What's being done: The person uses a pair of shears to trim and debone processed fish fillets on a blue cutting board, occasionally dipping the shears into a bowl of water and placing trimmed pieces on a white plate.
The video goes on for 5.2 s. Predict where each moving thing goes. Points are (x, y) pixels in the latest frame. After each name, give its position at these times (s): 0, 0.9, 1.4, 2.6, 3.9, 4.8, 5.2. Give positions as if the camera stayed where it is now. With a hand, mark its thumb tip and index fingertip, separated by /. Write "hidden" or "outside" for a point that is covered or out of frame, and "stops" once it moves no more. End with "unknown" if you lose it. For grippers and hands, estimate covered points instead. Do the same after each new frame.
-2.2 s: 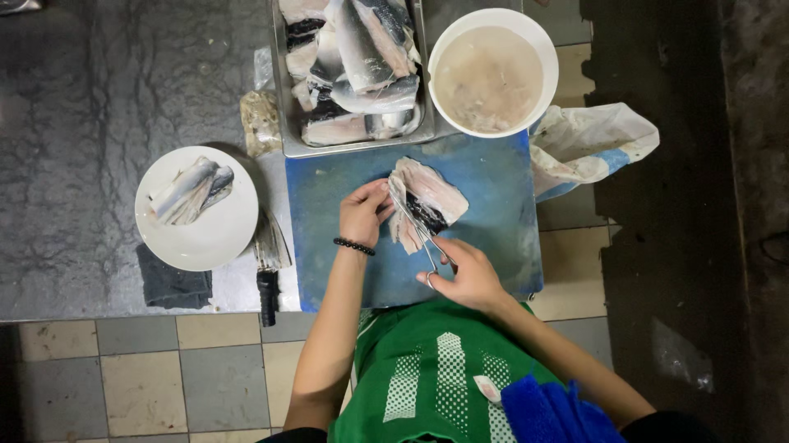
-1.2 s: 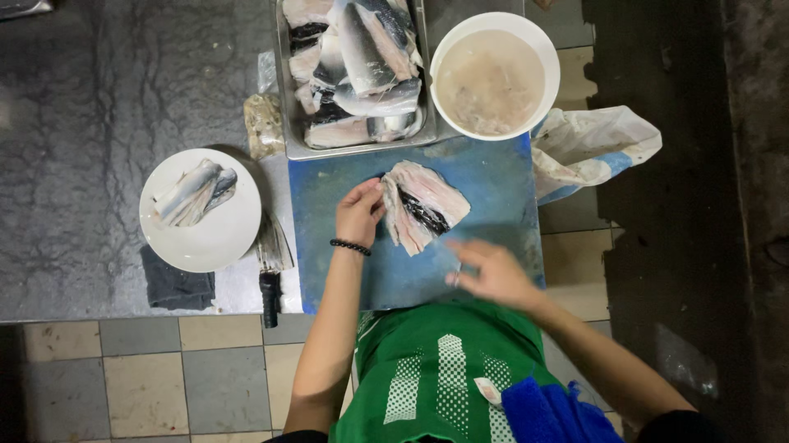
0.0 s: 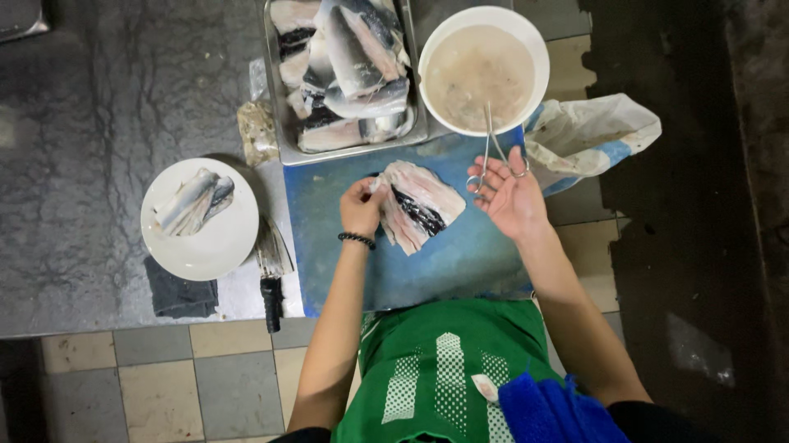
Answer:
butterflied fish fillet with black stripe: (418, 207) (414, 205) (419, 206) (388, 219) (378, 211) (382, 213) (383, 216)
slim steel shears: (491, 143) (498, 159) (494, 201) (502, 219) (410, 269) (427, 262) (490, 159)
left hand: (384, 188)/(381, 184) (409, 228)/(380, 199) (405, 195)/(405, 174) (364, 224)/(355, 219) (361, 224)/(363, 219) (369, 226)/(364, 221) (385, 233)/(365, 223)
right hand: (521, 150)/(482, 162) (524, 179)/(486, 182) (507, 219)/(486, 216) (505, 246)/(495, 234) (423, 307)/(423, 265) (465, 266)/(435, 278) (519, 148)/(496, 156)

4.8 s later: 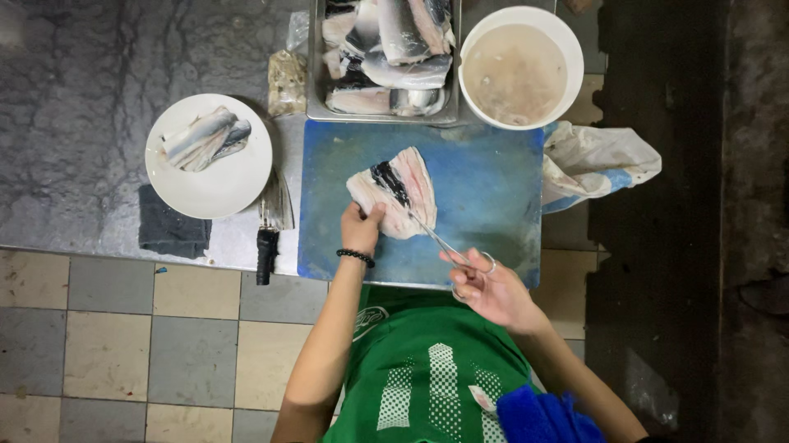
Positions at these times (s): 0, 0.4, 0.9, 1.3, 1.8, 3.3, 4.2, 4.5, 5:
butterflied fish fillet with black stripe: (394, 192) (396, 193) (400, 168) (404, 125) (399, 163) (399, 173) stops
slim steel shears: (439, 240) (518, 149) (460, 189) (448, 195) (436, 237) (529, 129) (425, 222) (417, 214) (430, 206)
left hand: (380, 202)/(375, 196) (395, 210)/(377, 198) (400, 185)/(383, 168) (398, 138)/(384, 122) (391, 175)/(379, 155) (404, 199)/(374, 179) (383, 175)/(375, 169) (388, 178)/(379, 171) (387, 174)/(374, 168)
right hand: (478, 248)/(443, 258) (549, 142)/(524, 148) (454, 209)/(450, 194) (446, 240)/(456, 192) (429, 270)/(443, 222) (575, 133)/(519, 132) (431, 261)/(437, 219) (419, 243)/(425, 205) (465, 206)/(431, 216)

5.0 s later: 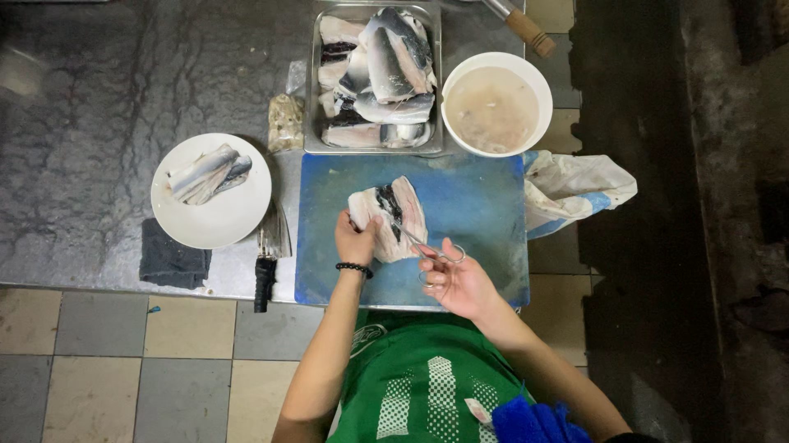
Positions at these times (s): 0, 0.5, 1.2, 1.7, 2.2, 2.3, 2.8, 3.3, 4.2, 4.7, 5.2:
butterflied fish fillet with black stripe: (391, 218) (391, 218) (391, 217) (394, 217) (391, 217) (393, 214) (394, 217) (397, 228) (410, 236) (383, 220) (381, 217)
slim steel shears: (417, 242) (407, 238) (401, 237) (404, 234) (402, 217) (404, 221) (396, 223) (490, 176) (502, 171) (481, 194) (471, 193)
left hand: (378, 217)/(365, 213) (372, 205)/(360, 202) (376, 203)/(367, 202) (388, 213)/(375, 194) (366, 195)/(366, 194) (366, 190)/(368, 198) (375, 195)/(376, 202) (376, 203)/(367, 194) (481, 121)/(485, 112) (363, 219)/(339, 196) (356, 205)/(346, 186)
right hand: (449, 241)/(418, 252) (414, 280)/(419, 242) (405, 269)/(410, 235) (434, 239)/(405, 242) (418, 256)/(409, 222) (411, 266)/(418, 229) (403, 263)/(410, 228) (510, 177)/(472, 174) (523, 170)/(497, 179) (492, 210)/(470, 214) (493, 204)/(468, 190)

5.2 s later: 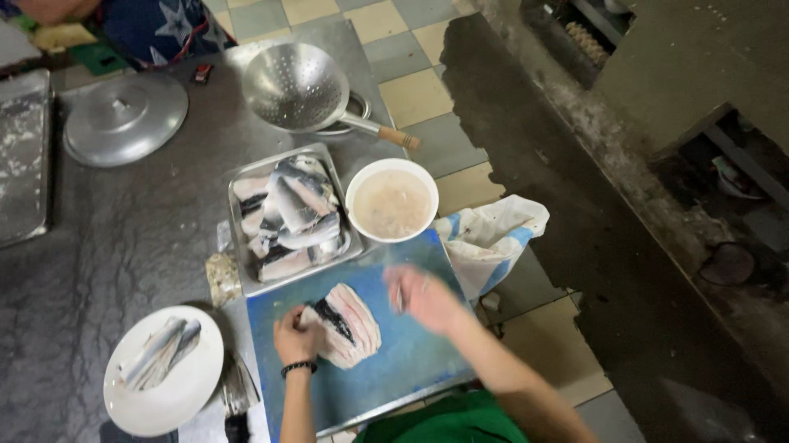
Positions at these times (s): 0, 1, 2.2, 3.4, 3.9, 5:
slim steel shears: (394, 278) (351, 334) (332, 333) (356, 352) (352, 342) (344, 337)
left hand: (314, 323)/(300, 309) (307, 306)/(310, 306) (308, 303)/(314, 303) (323, 324)/(308, 305) (322, 325)/(310, 303) (313, 304)/(311, 299)
right hand: (415, 281)/(393, 276) (356, 363)/(352, 333) (344, 363)/(340, 336) (368, 389)/(369, 364) (365, 376)/(366, 353) (360, 372)/(362, 347)

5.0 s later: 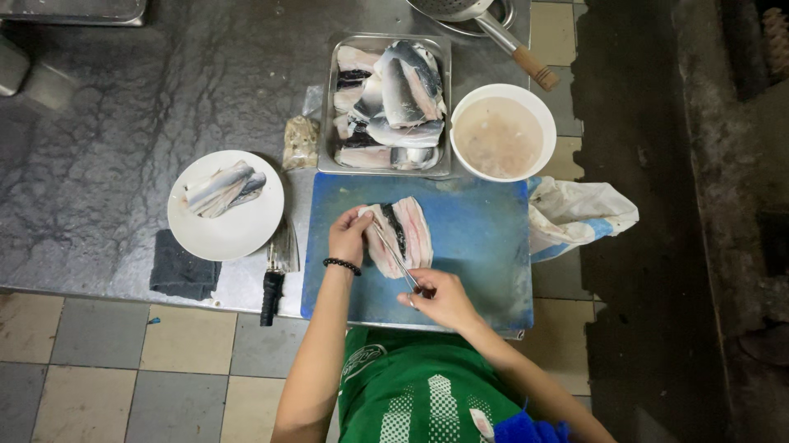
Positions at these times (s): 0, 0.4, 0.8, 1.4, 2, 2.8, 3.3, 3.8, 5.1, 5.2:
slim steel shears: (396, 258) (400, 265) (395, 251) (485, 183) (448, 242) (410, 294) (411, 280) (424, 303) (411, 295) (412, 296)
left hand: (369, 213)/(367, 207) (366, 215)/(368, 209) (370, 217)/(375, 212) (370, 220)/(370, 213) (375, 218)/(369, 218) (378, 247)/(374, 237) (380, 251)/(375, 244) (388, 261)/(371, 246) stops
right hand: (402, 297)/(408, 274) (398, 298)/(409, 272) (395, 286)/(406, 256) (500, 185)/(467, 187) (443, 264)/(447, 245) (412, 323)/(413, 299) (428, 299)/(413, 292) (443, 317)/(428, 317) (418, 320)/(413, 313) (419, 319)/(414, 312)

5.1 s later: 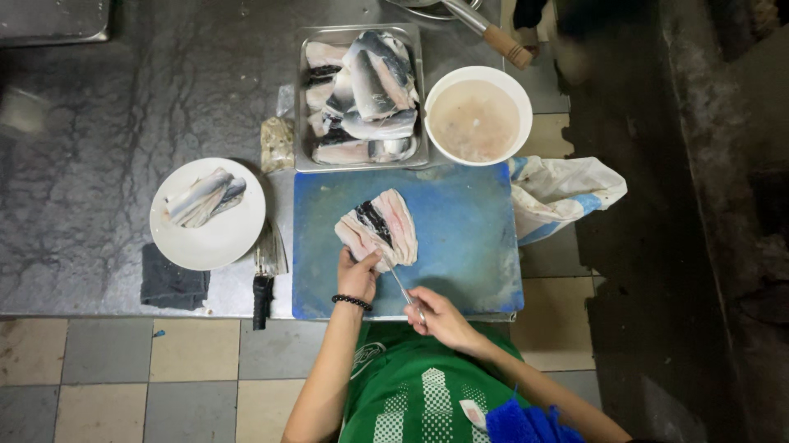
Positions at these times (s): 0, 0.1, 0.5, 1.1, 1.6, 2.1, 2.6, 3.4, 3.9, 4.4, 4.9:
butterflied fish fillet with black stripe: (380, 229) (381, 230) (380, 232) (383, 235) (383, 237) (385, 234) (384, 237) stops
slim steel shears: (402, 287) (403, 288) (414, 288) (407, 289) (403, 286) (406, 286) (398, 280) (487, 161) (464, 252) (472, 261) (472, 261)
blue towel: (530, 423) (530, 423) (530, 423) (530, 423) (530, 423) (530, 423) (530, 423) (530, 423) (530, 423) (631, 372) hidden
left hand: (379, 253)/(362, 237) (377, 254)/(363, 239) (379, 250)/(365, 238) (379, 254)/(368, 242) (377, 243)/(363, 238) (370, 243)/(368, 240) (371, 244)/(369, 241) (361, 241)/(354, 237) (368, 245)/(353, 237) (370, 254)/(359, 243) (364, 261)/(359, 246)
right hand: (411, 311)/(406, 304) (412, 309)/(407, 303) (438, 297)/(415, 301) (418, 310)/(414, 306) (416, 308)/(410, 309) (419, 310)/(410, 303) (407, 296)/(400, 289) (529, 163)/(486, 159) (477, 299)/(475, 275) (502, 270)/(502, 245) (518, 349)/(513, 312)

